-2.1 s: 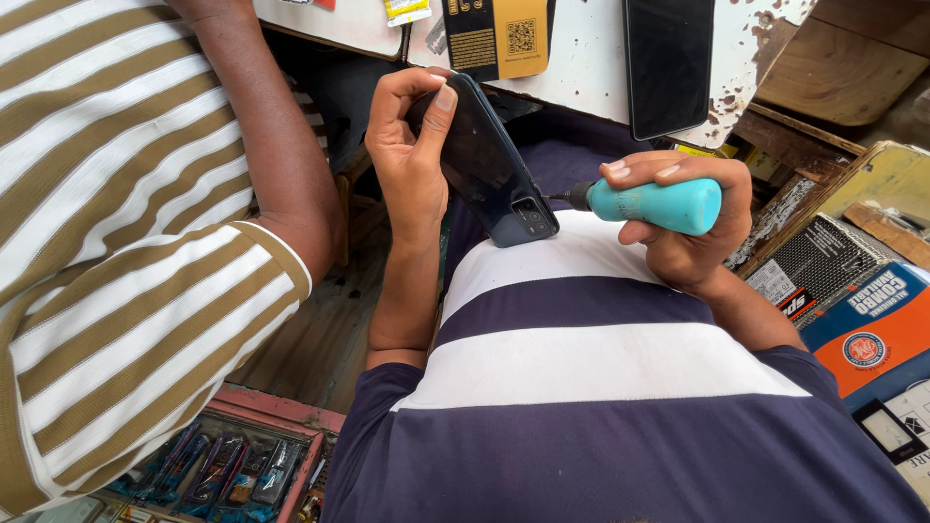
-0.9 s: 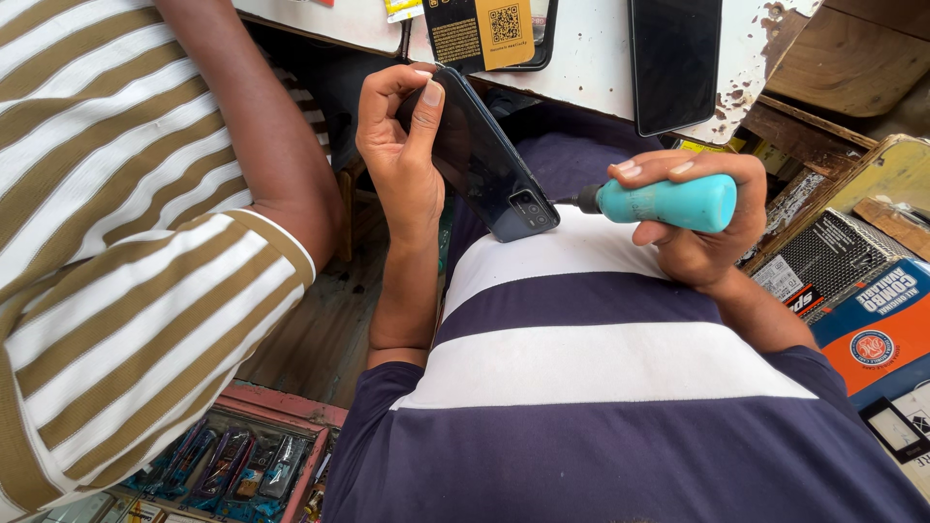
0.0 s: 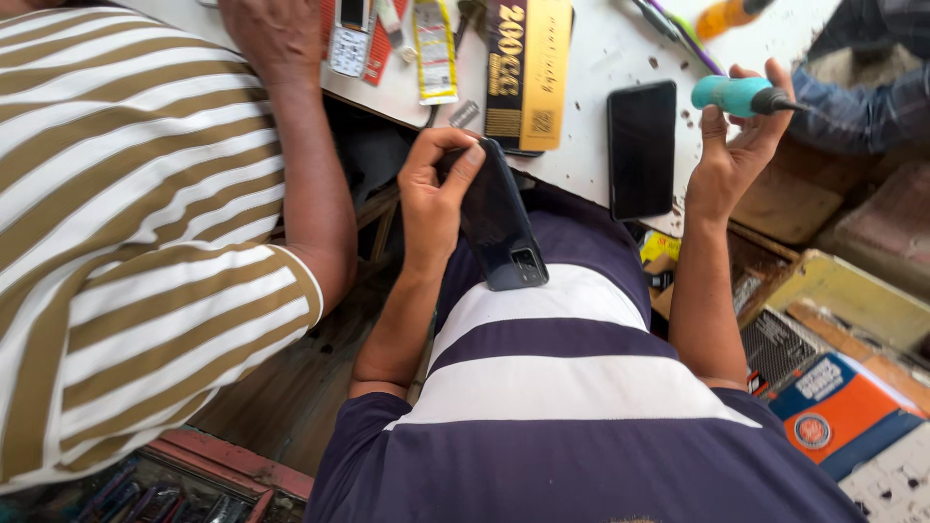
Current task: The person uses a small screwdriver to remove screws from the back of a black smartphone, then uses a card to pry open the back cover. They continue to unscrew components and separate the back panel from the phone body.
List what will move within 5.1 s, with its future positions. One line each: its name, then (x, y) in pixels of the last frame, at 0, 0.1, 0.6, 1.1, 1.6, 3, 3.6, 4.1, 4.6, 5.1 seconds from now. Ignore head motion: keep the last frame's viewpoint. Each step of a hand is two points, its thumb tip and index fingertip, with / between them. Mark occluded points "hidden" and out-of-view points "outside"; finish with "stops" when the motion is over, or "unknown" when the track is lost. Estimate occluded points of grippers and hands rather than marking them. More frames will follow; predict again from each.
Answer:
black smartphone: (497, 215) (496, 218) (501, 220) (512, 226) (519, 229) (525, 231) (536, 227) stops
teal bottle with black nozzle: (735, 96) (723, 90) (708, 94) (722, 85) stops
black and gold card: (526, 61) (526, 61) (526, 61) (573, 73) (616, 85) (637, 104) (722, 93) (672, 99) (654, 104) (646, 110)
left hand: (481, 152)/(473, 144) (485, 155)/(476, 147) (494, 159)/(486, 151) (517, 167)/(511, 157) (523, 171)/(514, 163) (545, 185)/(515, 179) (537, 182)/(521, 173) stops
right hand: (698, 107)/(768, 75) (694, 94)/(742, 70) (677, 105)/(724, 78) (588, 140)/(565, 117) (548, 169)/(546, 148) (554, 202)/(555, 191) (591, 183)/(584, 172) (565, 202)/(566, 185) stops

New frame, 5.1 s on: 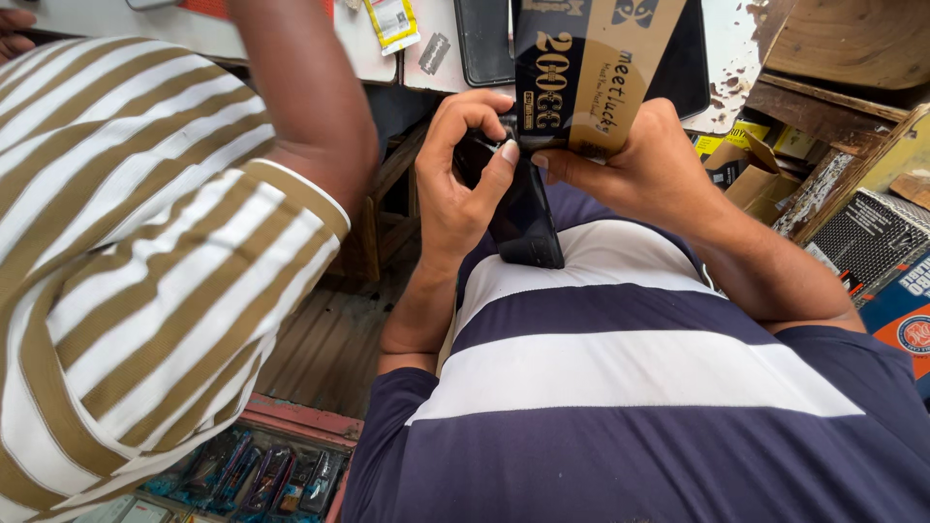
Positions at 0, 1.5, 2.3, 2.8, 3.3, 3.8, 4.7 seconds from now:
black smartphone: (519, 200) (501, 179) (486, 183) (482, 180) (487, 189) (474, 167) (418, 104)
teal bottle with black nozzle: outside outside outside outside outside outside (704, 109)
black and gold card: (590, 67) (612, 130) (597, 142) (613, 133) (576, 142) (545, 105) (459, 22)
left hand: (510, 149)/(496, 136) (461, 184)/(485, 133) (441, 194)/(470, 137) (437, 181)/(463, 132) (466, 147)/(467, 138) (472, 151)/(414, 89) (431, 87)/(409, 53)
right hand: (542, 161)/(541, 144) (565, 220)/(563, 198) (568, 233)/(566, 207) (565, 225)/(564, 203) (561, 231)/(556, 210) (591, 150)/(561, 120) (723, 93)/(767, 34)

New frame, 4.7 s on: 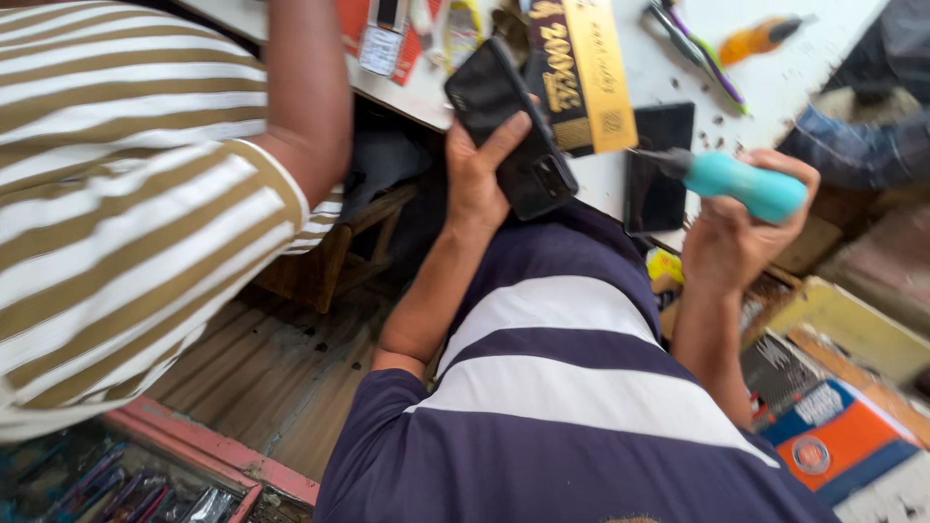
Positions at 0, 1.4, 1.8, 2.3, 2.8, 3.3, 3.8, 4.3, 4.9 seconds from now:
teal bottle with black nozzle: (738, 183) (679, 161) (681, 168) (687, 165) (694, 179) (696, 189) (685, 187) (662, 196) (711, 177)
left hand: (526, 121)/(516, 93) (519, 125)/(502, 91) (516, 120)/(498, 89) (520, 121)/(500, 85) (519, 118)/(501, 82) (510, 110)/(493, 79) (510, 107)/(487, 74) stops
right hand: (731, 196)/(766, 167) (667, 184)/(701, 128) (672, 189)/(702, 138) (676, 182)/(711, 132) (681, 199)/(716, 147) (685, 214)/(720, 161) (675, 213)/(710, 158) (655, 222)/(686, 168) (705, 194)/(739, 144)

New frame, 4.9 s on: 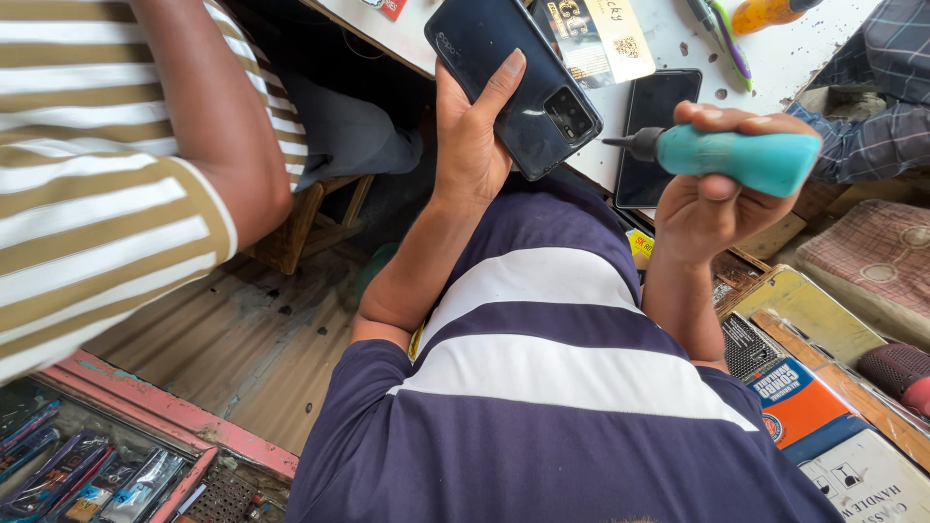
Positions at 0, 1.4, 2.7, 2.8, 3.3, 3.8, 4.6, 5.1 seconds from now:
black smartphone: (513, 83) (526, 72) (539, 132) (531, 156) (526, 171) (522, 172) (517, 166) (499, 179)
teal bottle with black nozzle: (731, 157) (763, 144) (746, 116) stops
black and gold card: (596, 29) (596, 29) (636, 94) (621, 110) (624, 147) (626, 153) (642, 141) (601, 147)
left hand: (514, 64)/(488, 18) (544, 76)/outside (564, 145)/(488, 40) (556, 162)/(485, 68) (544, 178)/(476, 105) (537, 178)/(473, 109) (527, 167)/(460, 102) (512, 170)/(448, 99)
right hand: (718, 176)/(755, 123) (734, 154)/(801, 138) (604, 178)/(598, 159) (595, 198)/(591, 178) (583, 227)/(591, 220) (581, 229)/(586, 218) (583, 233)/(590, 223) (637, 176)/(612, 143)

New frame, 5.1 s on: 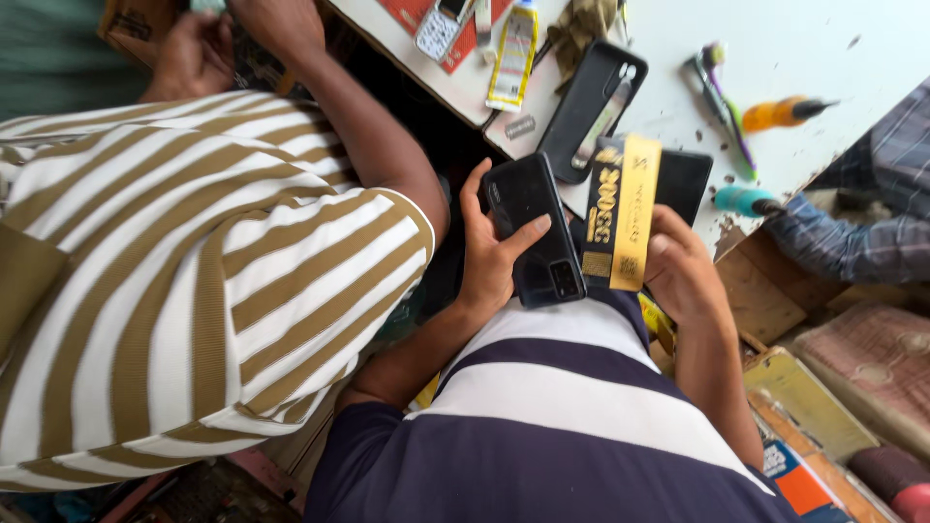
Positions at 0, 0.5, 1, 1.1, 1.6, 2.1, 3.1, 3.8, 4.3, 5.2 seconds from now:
black smartphone: (533, 230) (535, 228) (595, 225) (600, 242) (581, 286) (585, 291) (585, 281) (585, 284) stops
black and gold card: (620, 212) (611, 207) (682, 193) (686, 195) (619, 216) (624, 212) (616, 203) (608, 249) (619, 254) (662, 264)
left hand: (545, 223)/(495, 161) (548, 219)/(497, 159) (594, 218)/(552, 164) (584, 221)/(554, 184) (590, 285)/(574, 247) (592, 302)/(602, 269) (605, 293)/(588, 262) (605, 293)/(588, 268) (600, 291)/(591, 261) (602, 295)/(585, 269)
right hand: (653, 238)/(631, 210) (674, 146)/(644, 133) (675, 261)/(660, 238) (673, 263)/(665, 246) (635, 289)/(636, 284) (635, 297)/(629, 278) (642, 287)/(639, 270) (642, 288)/(636, 272) (640, 292)/(638, 278) (640, 298)/(648, 294)

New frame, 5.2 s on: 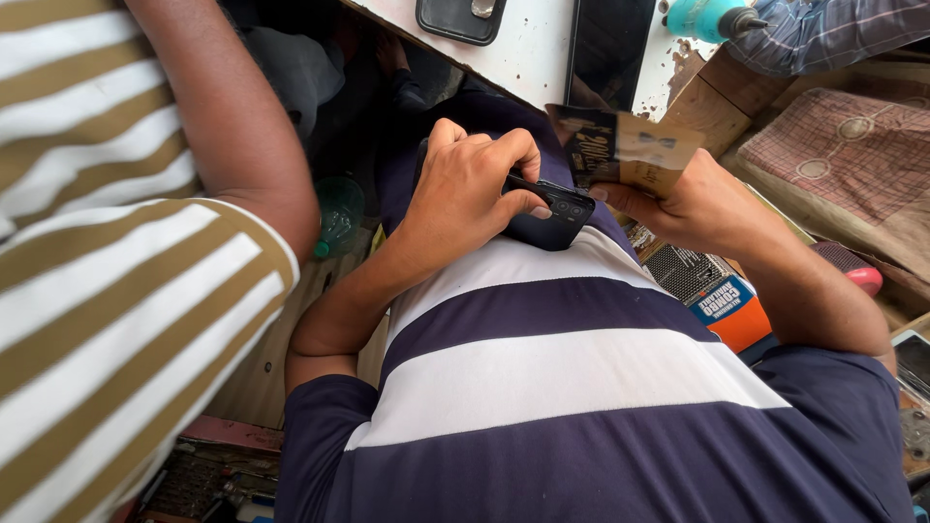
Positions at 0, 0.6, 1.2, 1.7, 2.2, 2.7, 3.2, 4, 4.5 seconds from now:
black smartphone: (523, 203) (519, 204) (496, 200) (470, 119) (444, 62) (469, 55) (490, 56) (505, 100) (495, 124)
black and gold card: (622, 151) (644, 135) (695, 11) outside (602, 8) stops
left hand: (552, 208)/(527, 180) (551, 209)/(522, 177) (525, 199)/(491, 171) (459, 96)/(438, 91) (397, 25)/(429, 24) (419, 17)/(466, 21) (507, 96)/(468, 19) (526, 128)/outside (520, 124)/outside
right hand: (598, 197)/(606, 186) (599, 195)/(594, 176) (612, 113)/(608, 110) (563, 69)/(558, 104) (586, 101)/(586, 141) (499, 120)/(491, 30) (513, 127)/(510, 30) (517, 156)/(521, 63) (522, 170)/(520, 88)

